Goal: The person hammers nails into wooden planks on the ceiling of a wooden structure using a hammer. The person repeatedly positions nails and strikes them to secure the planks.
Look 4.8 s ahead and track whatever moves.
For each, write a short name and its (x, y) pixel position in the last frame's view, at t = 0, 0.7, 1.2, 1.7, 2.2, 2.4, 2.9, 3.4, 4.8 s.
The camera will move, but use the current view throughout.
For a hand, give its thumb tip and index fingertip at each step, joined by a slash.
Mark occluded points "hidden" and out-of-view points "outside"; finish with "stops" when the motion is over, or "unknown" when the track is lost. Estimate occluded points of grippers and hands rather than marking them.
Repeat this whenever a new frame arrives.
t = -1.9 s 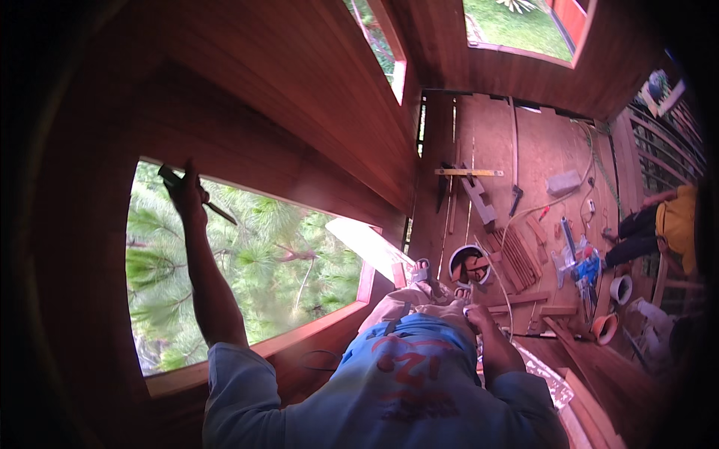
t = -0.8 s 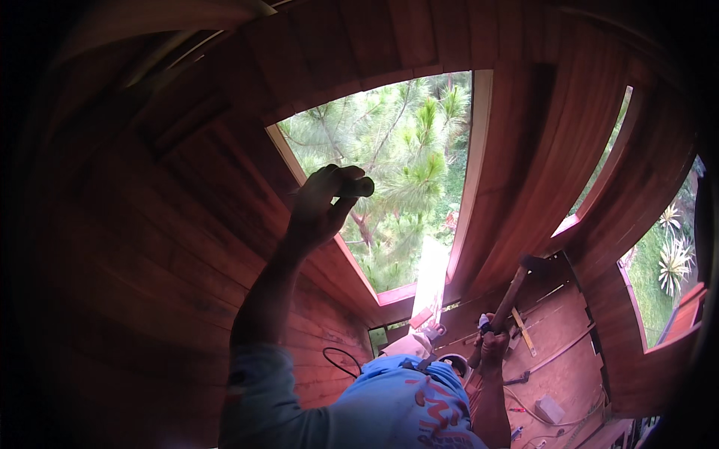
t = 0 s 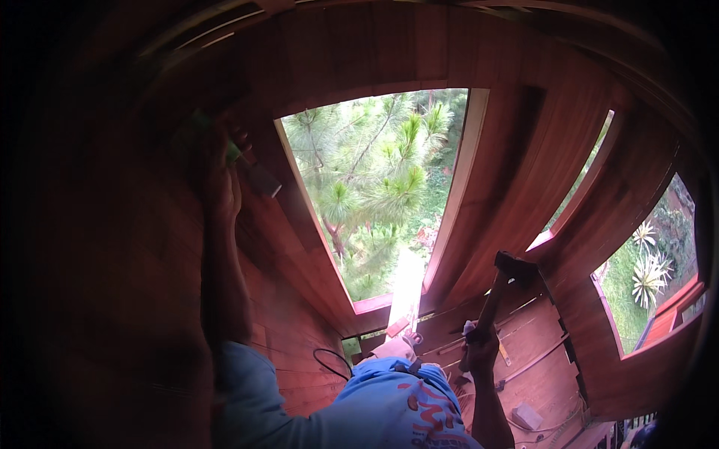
green-handled chisel: (234, 154) (195, 135) (200, 145) (233, 149) (241, 155) (232, 157) (299, 168) (363, 125) (330, 125)
wooden-handled hatchet: (490, 305) (456, 165) (273, 174) (282, 243) (307, 251) (349, 231) (427, 261) (453, 280) (364, 235)
left hand: (226, 131)/(229, 118) (175, 132)/(175, 125) (191, 141)/(183, 130) (213, 169)/(216, 154) (228, 177)/(227, 163) (225, 177)/(222, 161) (327, 164)/(325, 150) (399, 144)/(412, 128) (349, 135)/(346, 134)
right hand: (469, 327)/(472, 327) (439, 244)/(456, 224) (315, 238)/(345, 201) (315, 270)/(341, 244) (317, 281)/(335, 264) (343, 276)/(361, 273) (410, 288)/(412, 294) (429, 302)/(426, 310) (354, 236)/(354, 243)

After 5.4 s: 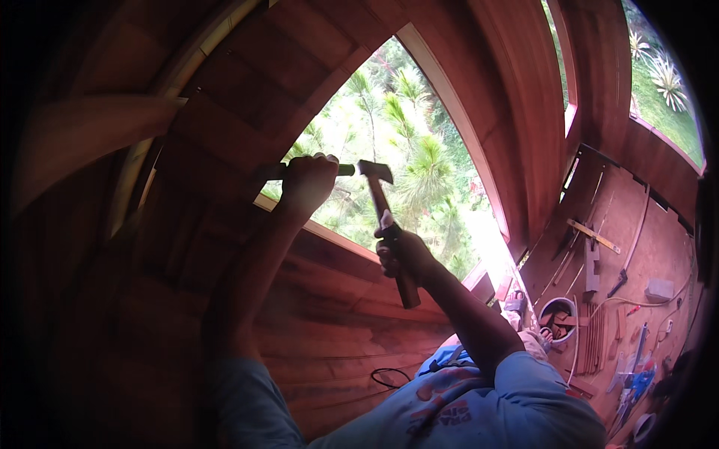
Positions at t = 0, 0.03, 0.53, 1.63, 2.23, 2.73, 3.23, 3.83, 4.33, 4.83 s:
green-handled chisel: (306, 171) (306, 169) (309, 162) (307, 168) (306, 168) (306, 168) (310, 174) (315, 179) (322, 177) (316, 178)
wooden-handled hatchet: (388, 227) (395, 223) (406, 220) (397, 223) (391, 231) (384, 227) (408, 237) (375, 177) stops
left hand: (325, 168)/(326, 167) (325, 168)/(326, 168) (330, 163)/(329, 162) (324, 171)/(325, 169) (322, 172)/(325, 171) (321, 174)/(323, 174) (347, 194)/(330, 179) (348, 191)/(333, 180) (252, 178)/(272, 158) (224, 214)/(245, 183)
right hand: (394, 220)/(386, 231) (394, 222)/(386, 233) (402, 207)/(393, 214) (400, 211)/(388, 226) (394, 221)/(384, 231) (382, 229)/(380, 246) (406, 230)/(399, 245) (367, 165)/(347, 172) (356, 160)/(350, 179) (355, 164)/(352, 182)

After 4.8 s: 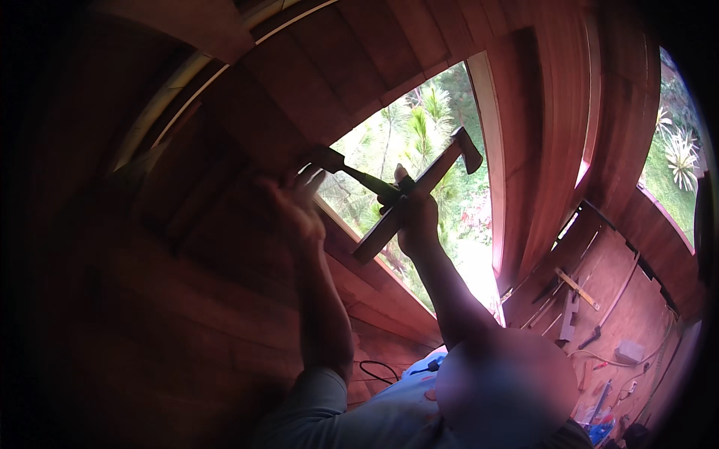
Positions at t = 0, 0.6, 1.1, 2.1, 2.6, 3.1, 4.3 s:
green-handled chisel: (357, 175) (359, 173) (356, 177) (366, 177) (370, 170) (374, 166) (514, 280)
wooden-handled hatchet: (416, 193) (417, 176) (404, 183) (421, 206) (419, 193) (422, 193) (530, 309)
short reddish wooden plank: (297, 90) (297, 90) (297, 90) (297, 90) (297, 90) (297, 90) (313, 78)
left hand: (253, 185)/(281, 159) (232, 172)/(262, 165) (232, 170)/(259, 162) (239, 163)/(273, 158) (287, 155)/(294, 158) (296, 151)/(307, 165) (336, 109)/(356, 116)
right hand: (403, 171)/(391, 188) (388, 184)/(388, 186) (368, 198)/(380, 212) (382, 210)/(392, 228) (377, 194)/(389, 217) (390, 193)/(397, 217) (516, 298)/(515, 310)

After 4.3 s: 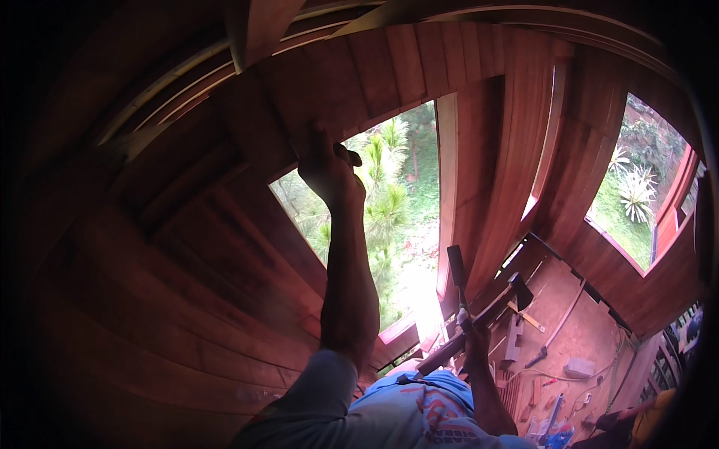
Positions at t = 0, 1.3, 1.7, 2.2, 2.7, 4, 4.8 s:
green-handled chisel: (462, 297) (459, 311) (468, 312) (470, 314) (460, 315) (465, 317) (471, 318)
wooden-handled hatchet: (477, 323) (472, 336) (480, 339) (479, 342) (472, 341) (477, 343) (481, 348)
short reddish wooden plank: (311, 92) (310, 94) (301, 109) (291, 96) (283, 94) (282, 89) (314, 70)
left hand: (316, 125)/(332, 135) (334, 128)/(335, 130) (334, 130)/(337, 142) (337, 119)/(331, 126) (346, 115)/(353, 137) (366, 70)/(386, 80) (374, 32)/(341, 37)
right hand: (464, 313)/(463, 325) (462, 328)/(461, 340) (472, 327)/(468, 345) (473, 335)/(467, 345) (467, 337)/(462, 345) (472, 337)/(465, 346) (478, 337)/(470, 340)

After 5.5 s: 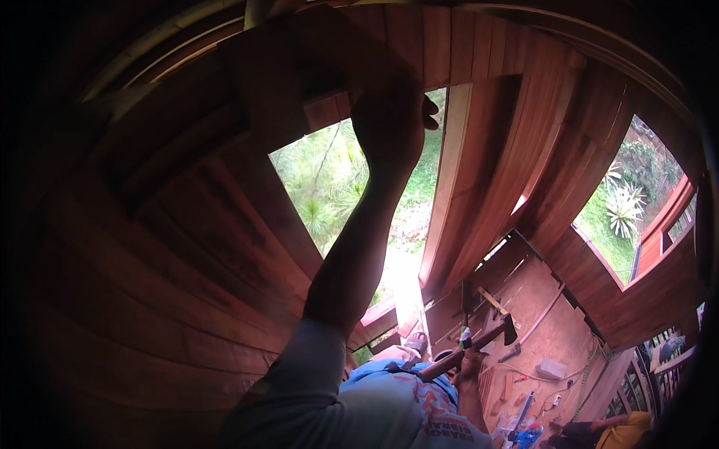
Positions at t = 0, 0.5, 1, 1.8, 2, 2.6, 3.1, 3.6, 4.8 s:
green-handled chisel: (466, 319) (475, 328) (474, 328) (488, 344) (490, 341) (496, 342) (501, 364) (501, 358) (495, 413)
wooden-handled hatchet: (472, 347) (478, 357) (475, 356) (486, 372) (485, 371) (487, 371) (489, 391) (488, 387) (491, 433)
short reddish wooden plank: (354, 51) (325, 72) (359, 46) hidden hidden (377, 114) (457, 284) (461, 306) (434, 351)
left hand: (413, 79)/(421, 86) (347, 113)/(355, 138) (374, 60)/(388, 63) (435, 251)/(429, 256) (435, 254)/(424, 264) (378, 113)/(400, 125) (437, 256)/(457, 240) (437, 309)/(438, 300) (430, 355)/(419, 353)
right hand: (470, 339)/(462, 348) (478, 344)/(468, 352) (470, 345)/(463, 355) (480, 363)/(468, 367) (482, 359)/(469, 365) (488, 363)/(476, 365) (496, 380)/(484, 380) (496, 379)/(486, 377) (493, 426)/(485, 429)

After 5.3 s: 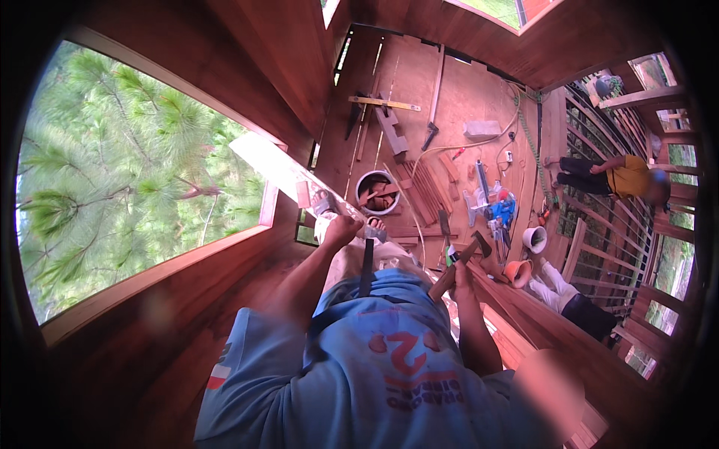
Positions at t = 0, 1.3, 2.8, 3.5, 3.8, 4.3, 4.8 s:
green-handled chisel: (447, 240) (148, 249) (51, 332) (72, 296) (112, 249) (21, 213) hidden
wooden-handled hatchet: (458, 265) (229, 204) (216, 198) (183, 202) (140, 226) (59, 181) hidden
left hand: (360, 222)/(351, 230) (163, 246)/(168, 232) (50, 342)/(48, 316) (78, 296)/(84, 276) (126, 259)/(121, 241) (58, 352)/(53, 364) unknown
right hand: (455, 257)/(449, 263) (230, 244)/(216, 223) (213, 220)/(214, 221) (178, 235)/(180, 230) (155, 262)/(146, 261) (58, 266)/(61, 248) unknown

